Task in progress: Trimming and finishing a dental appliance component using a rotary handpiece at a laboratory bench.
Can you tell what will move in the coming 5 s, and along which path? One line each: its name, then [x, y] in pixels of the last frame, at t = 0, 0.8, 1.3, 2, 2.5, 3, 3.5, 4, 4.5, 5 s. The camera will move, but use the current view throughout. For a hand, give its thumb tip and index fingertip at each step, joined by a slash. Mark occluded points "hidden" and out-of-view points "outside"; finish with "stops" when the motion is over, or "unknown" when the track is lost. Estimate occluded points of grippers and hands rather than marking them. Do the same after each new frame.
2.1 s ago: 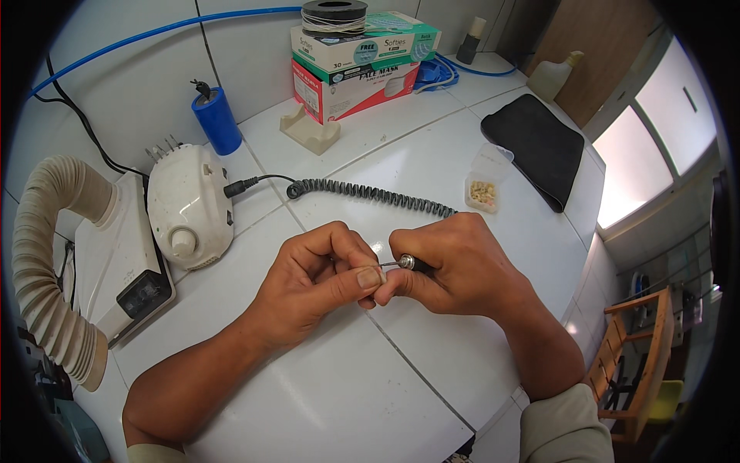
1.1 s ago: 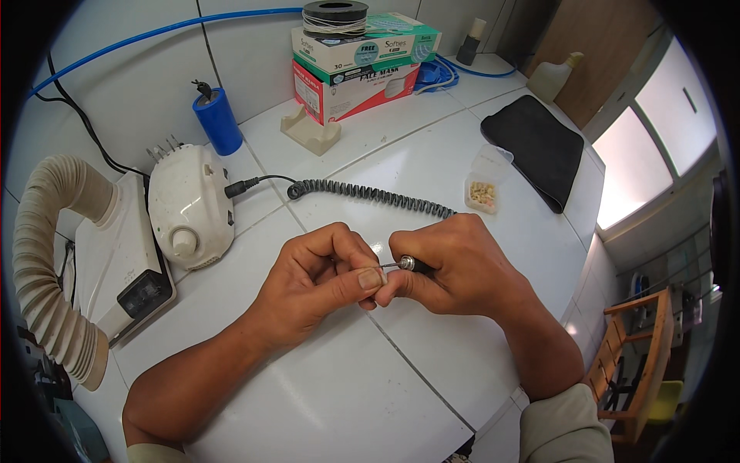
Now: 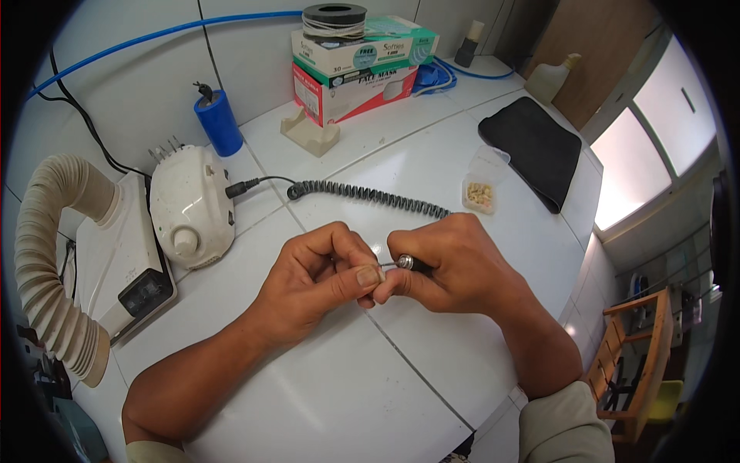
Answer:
left hand: [371, 275]/[364, 277] [370, 271]/[363, 276] [370, 272]/[363, 277] [371, 273]/[364, 278] [371, 272]/[365, 277] [371, 275]/[363, 277] [370, 274]/[363, 279] [371, 274]/[363, 277] [372, 269]/[367, 263] [365, 260]/[372, 256]

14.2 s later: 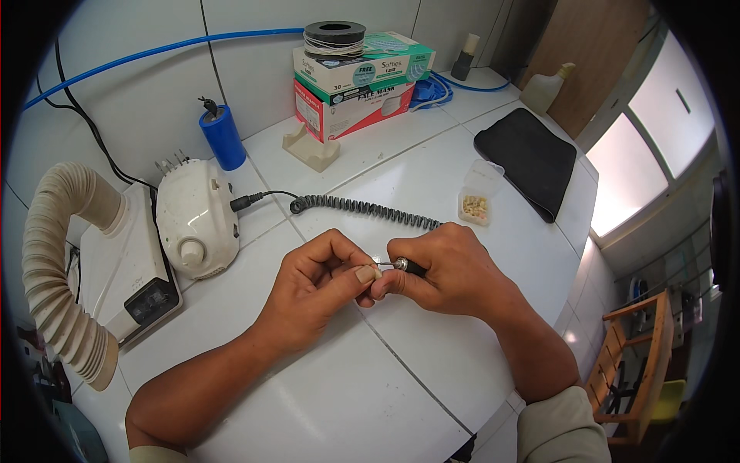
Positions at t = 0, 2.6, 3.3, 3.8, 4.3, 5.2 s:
small ivory dental piece: [377, 272] [378, 273] [379, 272] [379, 272] [377, 270] [386, 285]
left hand: [370, 272]/[365, 271] [370, 271]/[366, 272] [370, 271]/[365, 272] [370, 271]/[365, 272] [369, 269]/[366, 270] [375, 287]/[375, 283]
right hand: [373, 290]/[411, 277] [374, 288]/[410, 276] [374, 287]/[410, 275] [374, 287]/[411, 277] [372, 286]/[410, 276] [380, 304]/[420, 261]

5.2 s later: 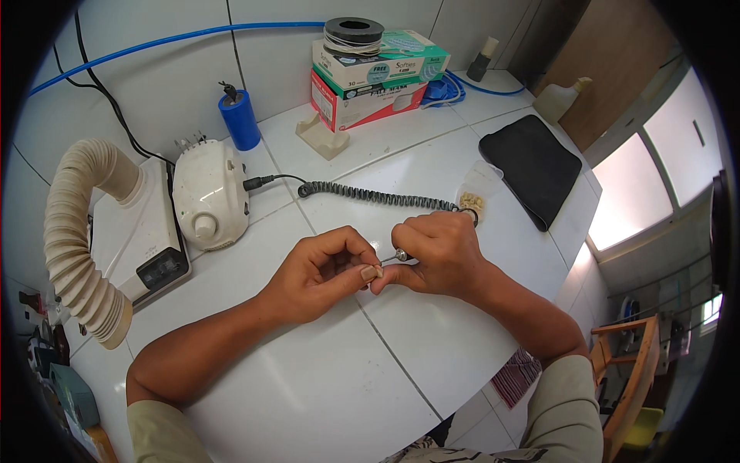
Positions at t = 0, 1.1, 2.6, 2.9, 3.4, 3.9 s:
black and silver rotary handpiece: [405, 256] [413, 285] [414, 292] stops
small ivory dental piece: [378, 271] [390, 299] [393, 306] stops
left hand: [368, 271]/[369, 268] [381, 305]/[382, 301] [383, 311]/[380, 308] stops
right hand: [371, 287]/[413, 252] [385, 315]/[426, 282] [388, 325]/[427, 289] stops

